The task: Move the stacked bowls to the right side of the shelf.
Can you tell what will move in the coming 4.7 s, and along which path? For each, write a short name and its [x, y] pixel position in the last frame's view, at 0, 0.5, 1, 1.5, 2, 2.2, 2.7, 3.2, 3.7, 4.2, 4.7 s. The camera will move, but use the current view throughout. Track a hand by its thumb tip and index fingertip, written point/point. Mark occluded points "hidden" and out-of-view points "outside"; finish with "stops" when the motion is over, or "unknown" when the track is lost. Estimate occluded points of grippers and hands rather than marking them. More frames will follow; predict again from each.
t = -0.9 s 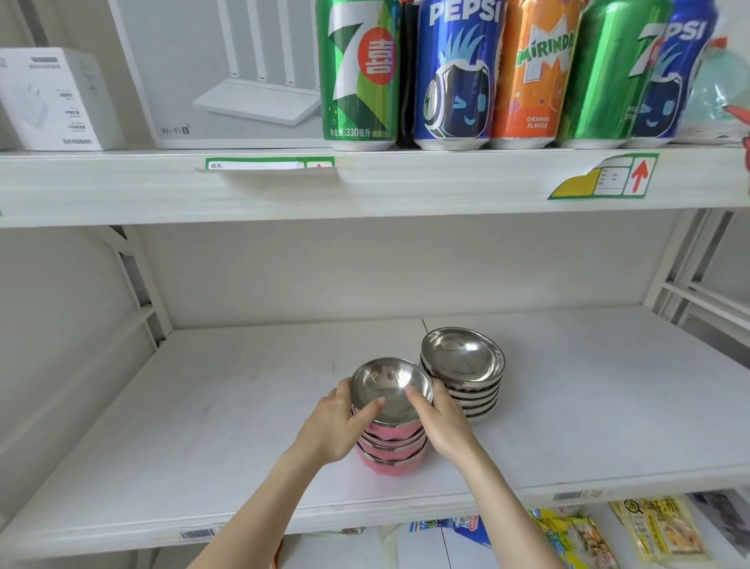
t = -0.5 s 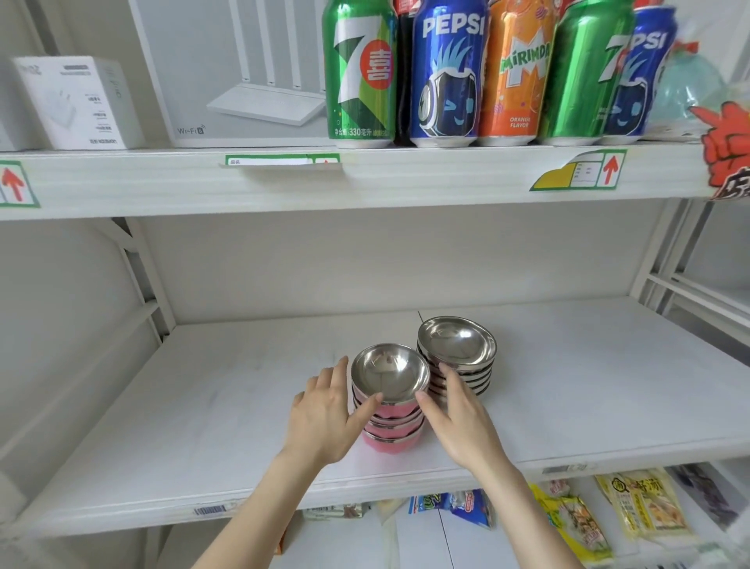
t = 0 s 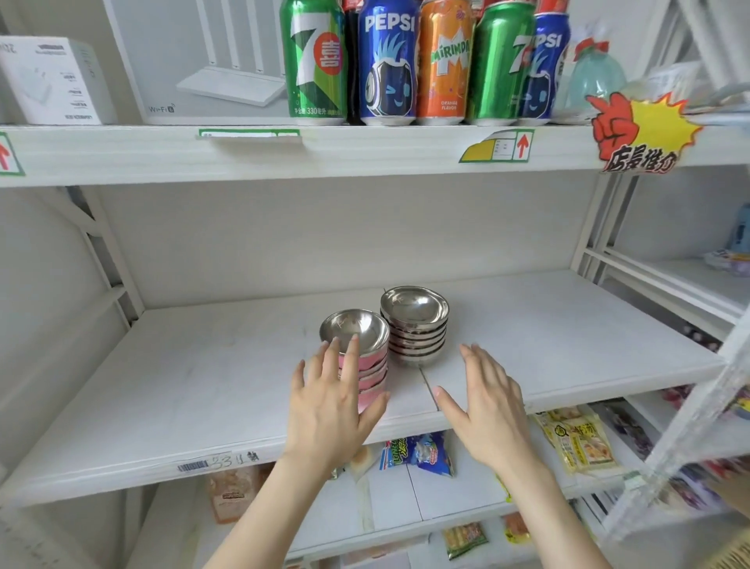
stack of silver stainless steel bowls: [414, 323] [414, 323] [414, 323] [420, 325] [484, 328] [523, 326] [619, 319] [661, 311] [654, 313] stops
left hand: [381, 391]/[347, 349] [466, 364]/[427, 330] [430, 316]/[408, 318] [430, 321]/[406, 316] [503, 331]/[470, 318] [553, 330]/[516, 313] [668, 318]/[629, 303] [708, 304]/[685, 288] [706, 306]/[680, 289] [679, 346]/[633, 332] [647, 361]/[603, 339]
right hand: [437, 385]/[460, 344] [493, 346]/[511, 314] [442, 313]/[441, 315] [447, 315]/[438, 315] [527, 325]/[510, 319] [568, 323]/[550, 317] [669, 314]/[653, 308] [707, 306]/[698, 300] [721, 301]/[690, 300] [737, 330]/[725, 302] [705, 344]/[696, 310]

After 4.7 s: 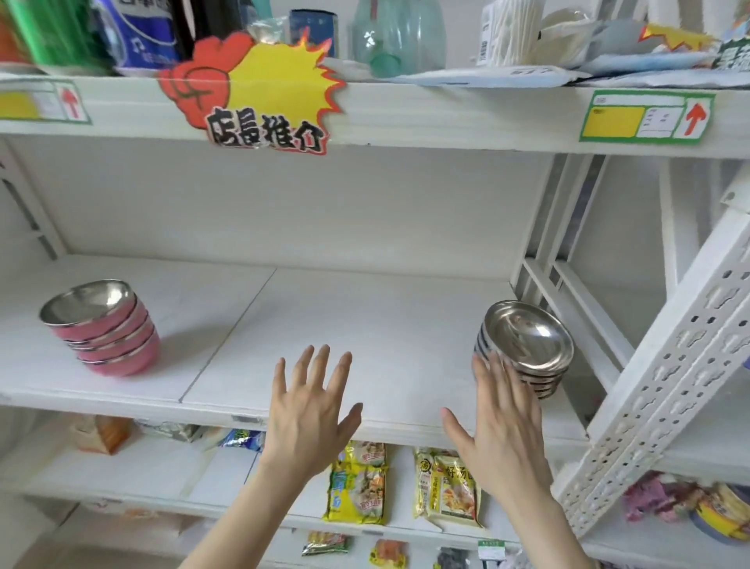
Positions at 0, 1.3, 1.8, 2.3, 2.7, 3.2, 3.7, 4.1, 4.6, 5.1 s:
stack of pink bowls with steel interiors: [103, 327] [103, 327] [106, 326] [104, 316] [141, 318] [245, 327] [367, 330] [408, 338] [411, 337] [412, 334]
left hand: [356, 408]/[338, 368] [44, 322]/[57, 291] [43, 297]/[90, 304] [37, 292]/[97, 301] [78, 295]/[134, 303] [193, 304]/[235, 309] [331, 307]/[354, 309] [382, 312]/[388, 313] [385, 318]/[392, 323] [390, 317]/[374, 301]
right hand: [447, 407]/[479, 360] [95, 323]/[156, 295] [93, 303]/[130, 310] [109, 303]/[124, 301] [147, 300]/[165, 302] [257, 307]/[270, 309] [390, 314]/[389, 316] [425, 319]/[417, 328] [431, 322]/[425, 323] [432, 332]/[459, 308]

